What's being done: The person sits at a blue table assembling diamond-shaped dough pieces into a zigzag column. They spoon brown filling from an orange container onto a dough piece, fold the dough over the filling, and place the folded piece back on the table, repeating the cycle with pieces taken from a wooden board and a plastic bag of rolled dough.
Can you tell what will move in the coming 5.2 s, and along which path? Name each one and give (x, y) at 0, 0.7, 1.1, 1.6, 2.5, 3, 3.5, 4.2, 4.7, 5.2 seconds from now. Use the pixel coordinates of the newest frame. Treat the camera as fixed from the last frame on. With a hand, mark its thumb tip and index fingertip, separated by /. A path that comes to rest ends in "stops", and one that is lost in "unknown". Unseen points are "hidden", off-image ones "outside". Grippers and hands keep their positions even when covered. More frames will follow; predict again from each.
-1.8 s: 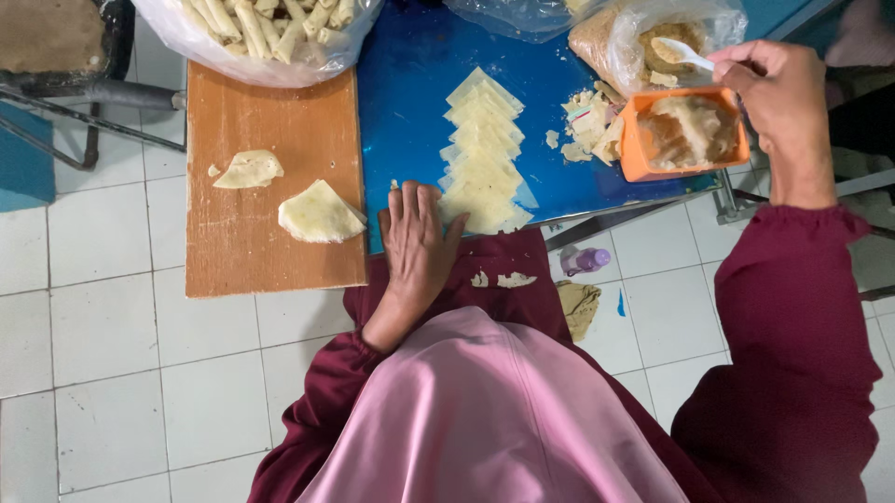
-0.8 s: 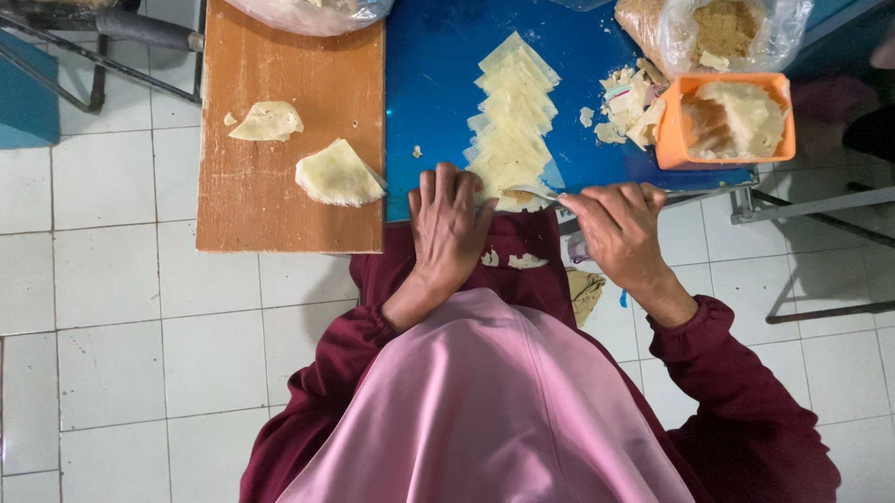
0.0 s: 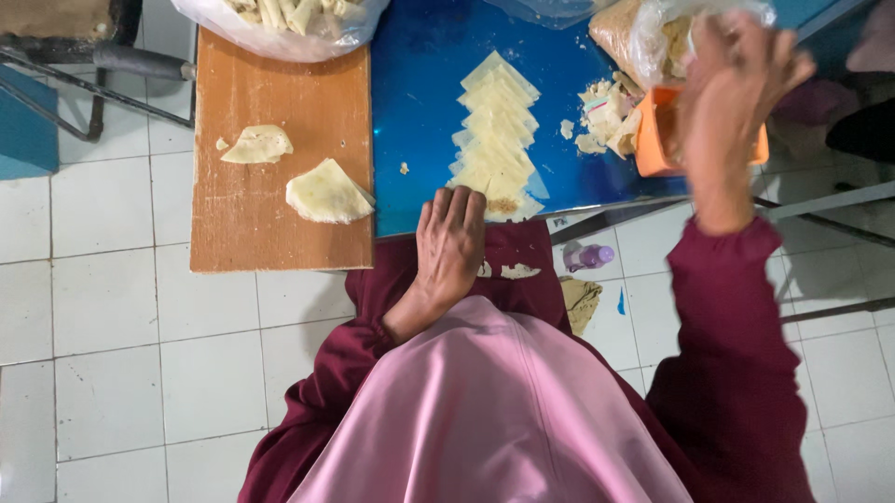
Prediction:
white plastic spoon: (586, 150) (694, 54) stops
thin dough wrapper: (499, 200) (504, 202) (503, 202) (506, 206) (502, 211) (505, 201) (508, 204) (505, 194) (506, 175) (524, 138)
left hand: (475, 218)/(477, 206) (475, 209)/(479, 194) (475, 205)/(478, 189) (477, 204)/(478, 179) (505, 238)/(505, 202) (490, 198)/(496, 197) (503, 202)/(497, 199) (497, 210)/(496, 194) (498, 232)/(503, 210) (492, 231)/(507, 210)
right hand: (706, 52)/(694, 38) (542, 211)/(544, 203) (542, 209)/(549, 205) (542, 214)/(551, 209) (523, 220)/(525, 212) (520, 205)/(514, 196) (508, 209)/(515, 196) (539, 212)/(517, 191) (527, 184)/(514, 157) (543, 148)/(537, 125)

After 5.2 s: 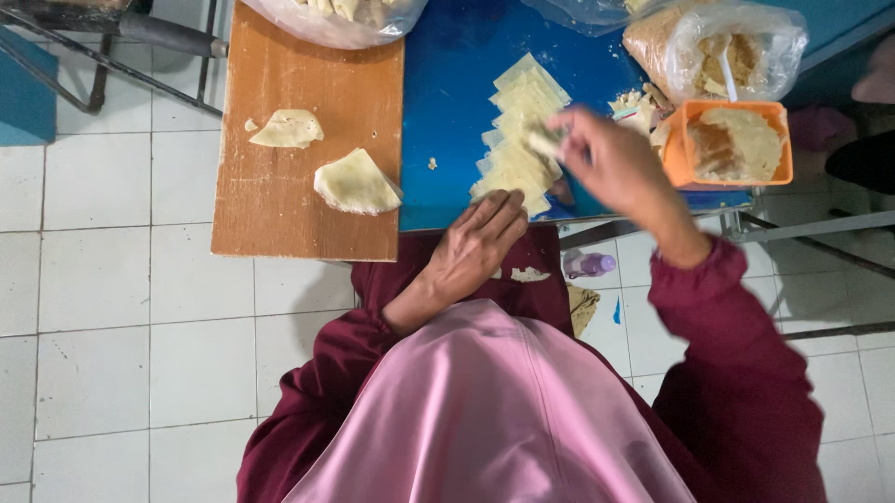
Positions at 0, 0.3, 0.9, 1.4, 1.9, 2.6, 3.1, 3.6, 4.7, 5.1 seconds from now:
white plastic spoon: (727, 70) (727, 70) (718, 66) (713, 64) (659, 114) (533, 201) (522, 203) (736, 77) (715, 64) (715, 64)
thin dough wrapper: (512, 186) (512, 186) (512, 186) (512, 186) (512, 186) (510, 198) (509, 204) stops
torn dough scrap: (529, 275) (529, 275) (518, 270) (484, 220) (419, 127) stops
left hand: (506, 233)/(522, 213) (504, 255)/(532, 227) (518, 267)/(511, 275) (498, 281)/(517, 276) (482, 196)/(466, 177) (488, 216)/(476, 200) (482, 206)/(485, 191) (479, 210)/(489, 192) (482, 220)/(494, 199) (484, 221)/(496, 194)
right hand: (562, 153)/(557, 131) outside/(625, 30) (715, 66)/(725, 41) (730, 64)/(723, 57) (687, 129)/(683, 111) (559, 209)/(549, 206) (564, 231)/(546, 217) (760, 112)/(753, 97) (542, 210)/(549, 210) (533, 214)/(544, 215)

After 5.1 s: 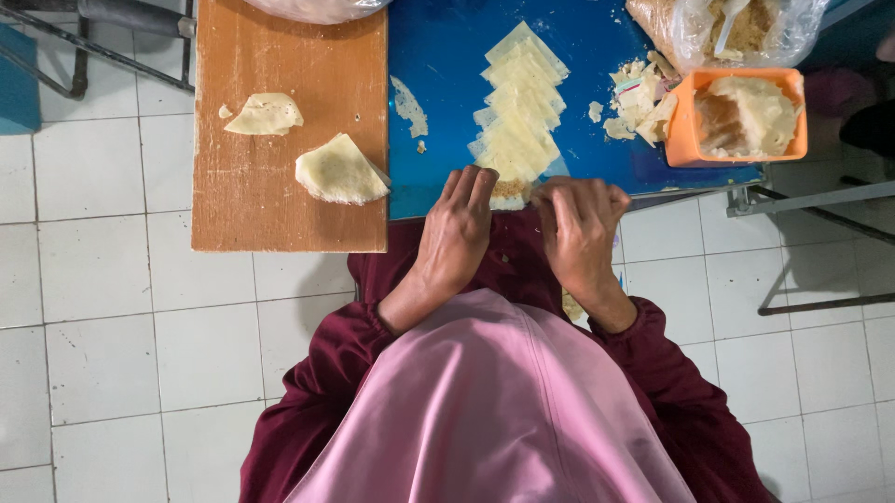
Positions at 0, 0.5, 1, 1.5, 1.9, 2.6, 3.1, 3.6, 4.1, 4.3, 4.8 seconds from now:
thin dough wrapper: (510, 187) (507, 190) (507, 187) (504, 183) (499, 188) (503, 175) (496, 169) (499, 153) (518, 106) hidden hidden
left hand: (481, 203)/(492, 175) (494, 201)/(494, 172) (495, 209)/(493, 188) (483, 181)/(489, 177) (499, 202)/(495, 182) (495, 180)/(493, 175) (493, 212)/(496, 183) (494, 211)/(498, 182) (502, 215)/(512, 181) stops
right hand: (531, 194)/(542, 195) (522, 209)/(525, 194) (520, 186)/(524, 183) (515, 186)/(509, 180) (503, 190)/(509, 183) (504, 182)/(509, 172) (532, 184)/(515, 163) (522, 162)/(504, 134) (529, 100)/(519, 86) unknown

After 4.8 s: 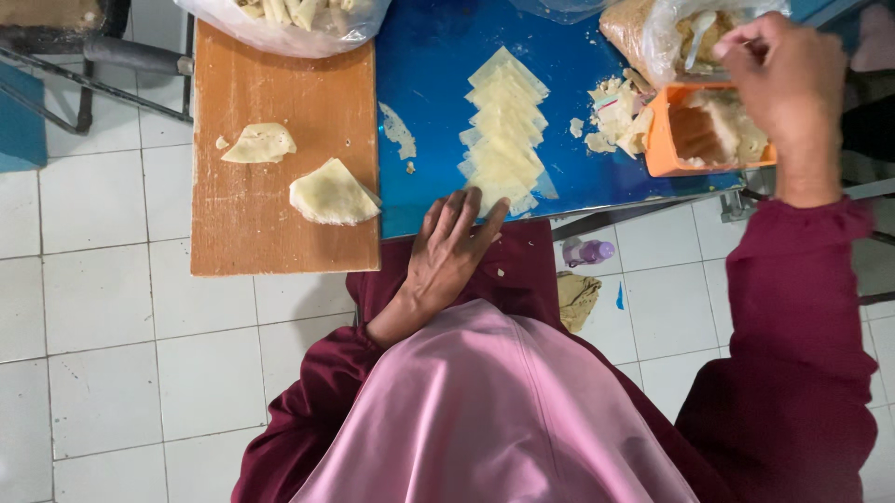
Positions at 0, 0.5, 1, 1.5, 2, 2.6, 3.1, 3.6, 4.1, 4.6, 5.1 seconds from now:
white plastic spoon: (696, 38) (696, 38) (720, 42) (741, 45) (741, 46) (524, 178) (520, 195) (512, 200) (528, 191) (611, 131) (709, 61)
left hand: (494, 233)/(505, 199) (489, 234)/(505, 201) (486, 235)/(504, 202) (467, 235)/(506, 206) (474, 218)/(460, 190) (474, 213)/(454, 194) (477, 208)/(459, 191) (472, 196)/(471, 190) (477, 197)/(476, 191) (486, 202)/(487, 195) (496, 228)/(491, 195)
right hand: (723, 40)/(731, 40) (702, 29)/(699, 17) (711, 35)/(711, 30) (770, 49)/(765, 49) (766, 55)/(757, 36) (564, 181)/(556, 169) (550, 203)/(545, 197) (549, 218)/(530, 209) (562, 197)/(561, 191) (697, 75)/(680, 61) (530, 197)/(538, 187)

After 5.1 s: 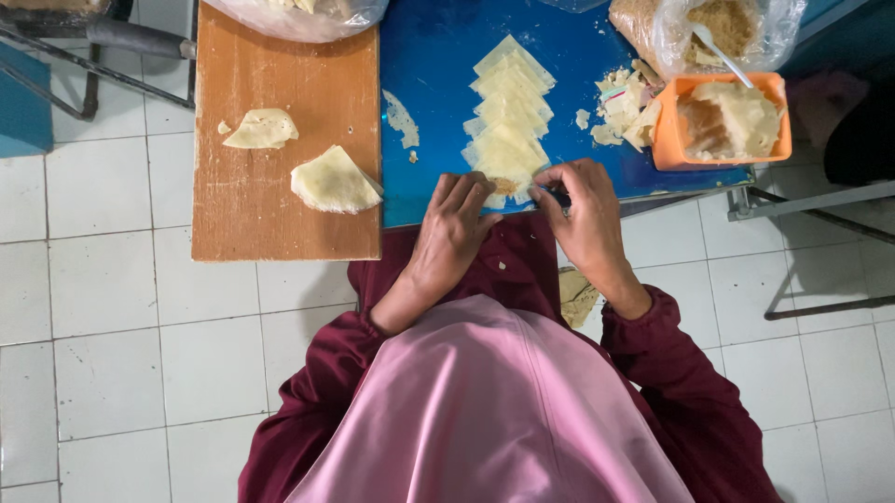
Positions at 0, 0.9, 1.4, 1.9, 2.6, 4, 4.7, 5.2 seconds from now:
left hand: (498, 221)/(494, 187) (496, 220)/(492, 187) (500, 220)/(493, 187) (504, 221)/(496, 182) (483, 206)/(495, 185) (487, 194)/(490, 181) (492, 178)/(497, 166) (496, 183)/(495, 167)
right hand: (534, 190)/(542, 180) (514, 194)/(516, 185) (514, 179)/(514, 176) (510, 173)/(516, 174) (511, 177)/(515, 175) (501, 183)/(506, 175) (504, 173)/(513, 164) (508, 176)/(519, 167)

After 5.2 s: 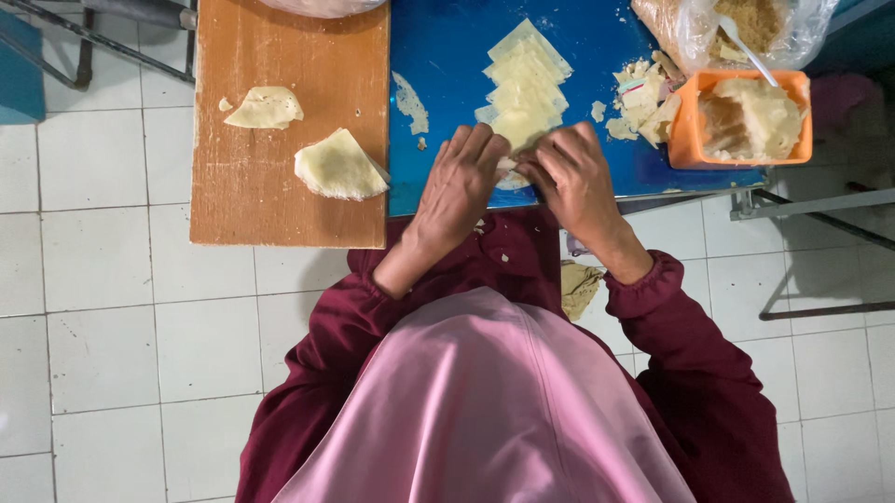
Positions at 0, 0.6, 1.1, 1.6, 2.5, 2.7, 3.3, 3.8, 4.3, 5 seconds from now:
white plastic spoon: (745, 47) (745, 47) (745, 47) (745, 47) (752, 32) (755, 30) (766, 34) (537, 149) (520, 169) (766, 27)
thin dough wrapper: (508, 163) (508, 143) (505, 131) hidden hidden hidden hidden hidden hidden hidden
thin dough wrapper: hidden hidden hidden (517, 159) (517, 159) (517, 159) (512, 160) (510, 165) (510, 174) (500, 179)
left hand: (504, 173)/(503, 157) (496, 182)/(502, 151) (505, 201)/(507, 166) (502, 198)/(503, 168) (477, 173)/(472, 171) (478, 173)/(473, 170) (467, 173)/(467, 150) (470, 173)/(468, 138) (496, 171)/(487, 142) (468, 176)/(470, 156)
right hand: (516, 166)/(527, 157) (540, 163)/(523, 136) (511, 142)/(504, 129) outside (787, 44)/(785, 40) (802, 49)/(790, 44) (806, 44)/(791, 31) (577, 152)/(570, 142) (574, 186)/(555, 177) (806, 66)/(793, 65)

